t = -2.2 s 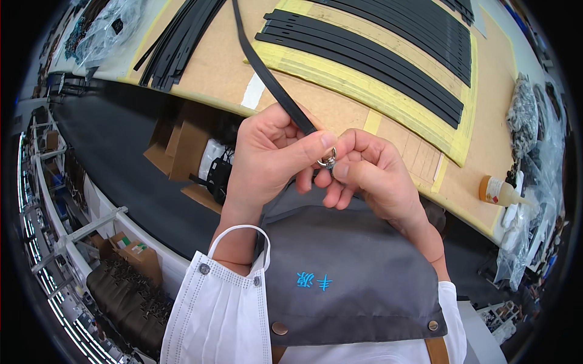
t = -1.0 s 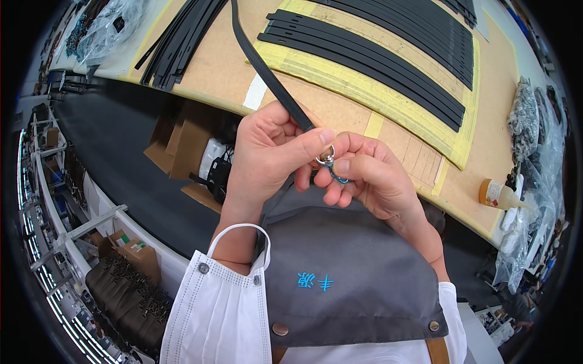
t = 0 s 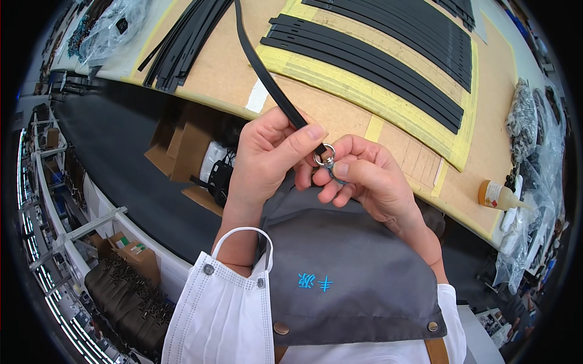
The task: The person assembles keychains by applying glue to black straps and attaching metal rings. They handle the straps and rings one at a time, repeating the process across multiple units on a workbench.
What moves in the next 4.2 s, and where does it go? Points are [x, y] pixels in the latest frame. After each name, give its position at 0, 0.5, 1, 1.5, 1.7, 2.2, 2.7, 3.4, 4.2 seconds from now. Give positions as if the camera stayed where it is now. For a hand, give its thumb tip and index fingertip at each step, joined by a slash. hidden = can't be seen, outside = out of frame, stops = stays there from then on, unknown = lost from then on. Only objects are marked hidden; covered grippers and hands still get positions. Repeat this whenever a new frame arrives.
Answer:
black strap: [255, 62] [256, 60] [263, 58] [262, 57] [253, 60] [233, 67] [237, 70] [236, 79] [237, 81]
metal ring clasp: [329, 162] [330, 163] [331, 163] [331, 158] [333, 152] [327, 143] [327, 160] [318, 162] [319, 162]
left hand: [310, 122]/[318, 134] [282, 106]/[313, 133] [294, 115]/[317, 129] [310, 134]/[322, 127] [306, 136]/[319, 126] [297, 133]/[310, 123] [301, 128]/[315, 107] [291, 127]/[308, 97] [287, 122]/[303, 94]
right hand: [339, 164]/[327, 162] [343, 163]/[333, 161] [345, 162]/[334, 158] [345, 157]/[334, 152] [342, 153]/[335, 148] [339, 153]/[339, 141] [333, 172]/[342, 162] [326, 180]/[341, 168] [331, 174]/[341, 168]

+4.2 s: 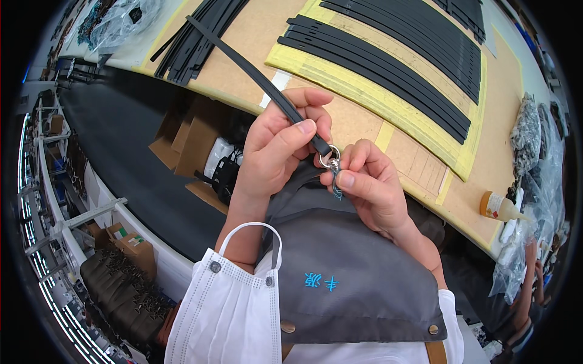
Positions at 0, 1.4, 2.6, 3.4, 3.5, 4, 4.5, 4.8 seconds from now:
black strap: [258, 77] [255, 78] [246, 82] [251, 82] [251, 81] [252, 82] [251, 83] [246, 82]
metal ring clasp: [333, 164] [327, 164] [320, 168] [323, 164] [323, 163] [326, 160] stops
left hand: [306, 122]/[322, 96] [302, 126]/[320, 97] [290, 133]/[312, 103] [296, 124]/[312, 96] [296, 123]/[312, 96] [297, 121]/[312, 95] stops
right hand: [345, 176]/[355, 171] [336, 185]/[347, 176] [325, 189]/[339, 189] [331, 184]/[342, 177] [332, 183]/[343, 175] [337, 179]/[348, 167] [338, 170]/[344, 159] [339, 165]/[343, 155]

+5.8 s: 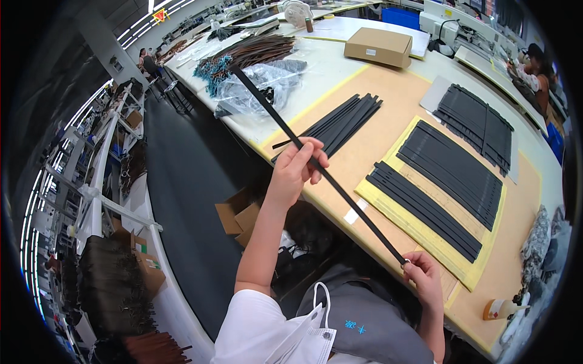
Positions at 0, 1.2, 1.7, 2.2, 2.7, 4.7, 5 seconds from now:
black strap: [321, 169] [407, 200] [445, 218] [326, 137] hidden hidden hidden
metal ring clasp: [406, 264] hidden [331, 232] [262, 166] hidden hidden hidden
left hand: [308, 144]/[321, 147] [333, 257]/[343, 258] [325, 237]/[333, 233] [253, 162]/[257, 159] [218, 93]/[209, 91] [418, 268]/[435, 257] [413, 287]/[427, 276]
right hand: [407, 267]/[406, 261] [409, 207]/[386, 210] [465, 215]/[449, 215] [358, 108]/[350, 116] [340, 135]/[344, 139] [429, 282]/[438, 282] [409, 297]/[414, 294]

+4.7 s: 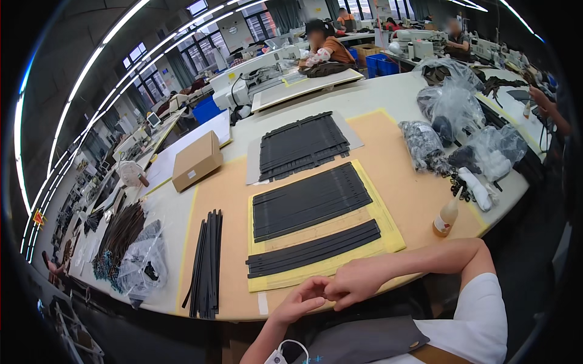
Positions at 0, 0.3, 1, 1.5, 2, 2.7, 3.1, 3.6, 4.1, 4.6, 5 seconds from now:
glue bottle: [445, 218] [445, 218] [445, 218] [445, 218] [445, 218] [443, 210] [438, 212] [430, 217] [422, 219] stops
left hand: [323, 300]/[330, 279] [343, 307]/[348, 288] [346, 303]/[347, 290] [344, 302]/[345, 289] [341, 299]/[342, 290] [341, 300]/[343, 293] [345, 303]/[348, 295] [331, 284]/[333, 278] [335, 238]/[333, 234] stops
right hand: [334, 303]/[345, 292] [344, 316]/[350, 308] [344, 309]/[348, 303] [345, 307]/[348, 302] [347, 306]/[350, 302] [455, 213]/[439, 203] [452, 210]/[439, 203] [441, 210]/[424, 204] [434, 211]/[419, 208] stops

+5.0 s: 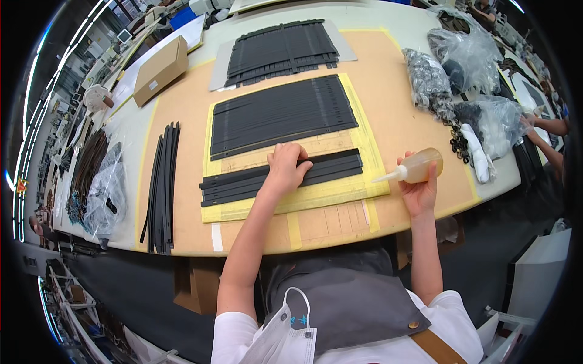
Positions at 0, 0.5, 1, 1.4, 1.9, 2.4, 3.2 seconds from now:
glue bottle: [418, 167] [420, 166] [420, 166] [420, 166] [421, 167] [420, 167] [427, 190]
black strap: [281, 165] [276, 165] [275, 176] [270, 190] [225, 216] [272, 231] [275, 233]
left hand: [309, 164]/[303, 159] [310, 163]/[312, 160] [303, 176]/[302, 169] [301, 194]/[301, 185] [282, 210]/[284, 203] [310, 232]/[310, 221] [306, 234]/[303, 222]
right hand: [436, 163]/[415, 153] [436, 163]/[417, 153] [438, 163]/[420, 152] [440, 163]/[423, 152] [441, 164]/[425, 152] [437, 166]/[420, 152] [435, 203]/[430, 161]

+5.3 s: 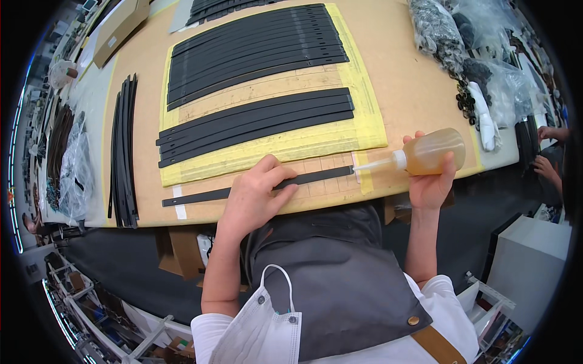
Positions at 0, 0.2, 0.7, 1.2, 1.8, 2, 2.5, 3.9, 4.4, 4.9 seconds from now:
glue bottle: [431, 153] [425, 152] [398, 148] [396, 148] [396, 147] [394, 147] [394, 146] [432, 147] stops
right hand: [451, 156]/[434, 131] [444, 153]/[426, 130] [411, 147]/[398, 125] [407, 147]/[396, 125] [408, 145]/[395, 124] [407, 145]/[394, 125] [406, 144]/[394, 125] [454, 142]/[432, 126] [445, 142]/[427, 124] [448, 142]/[429, 126]

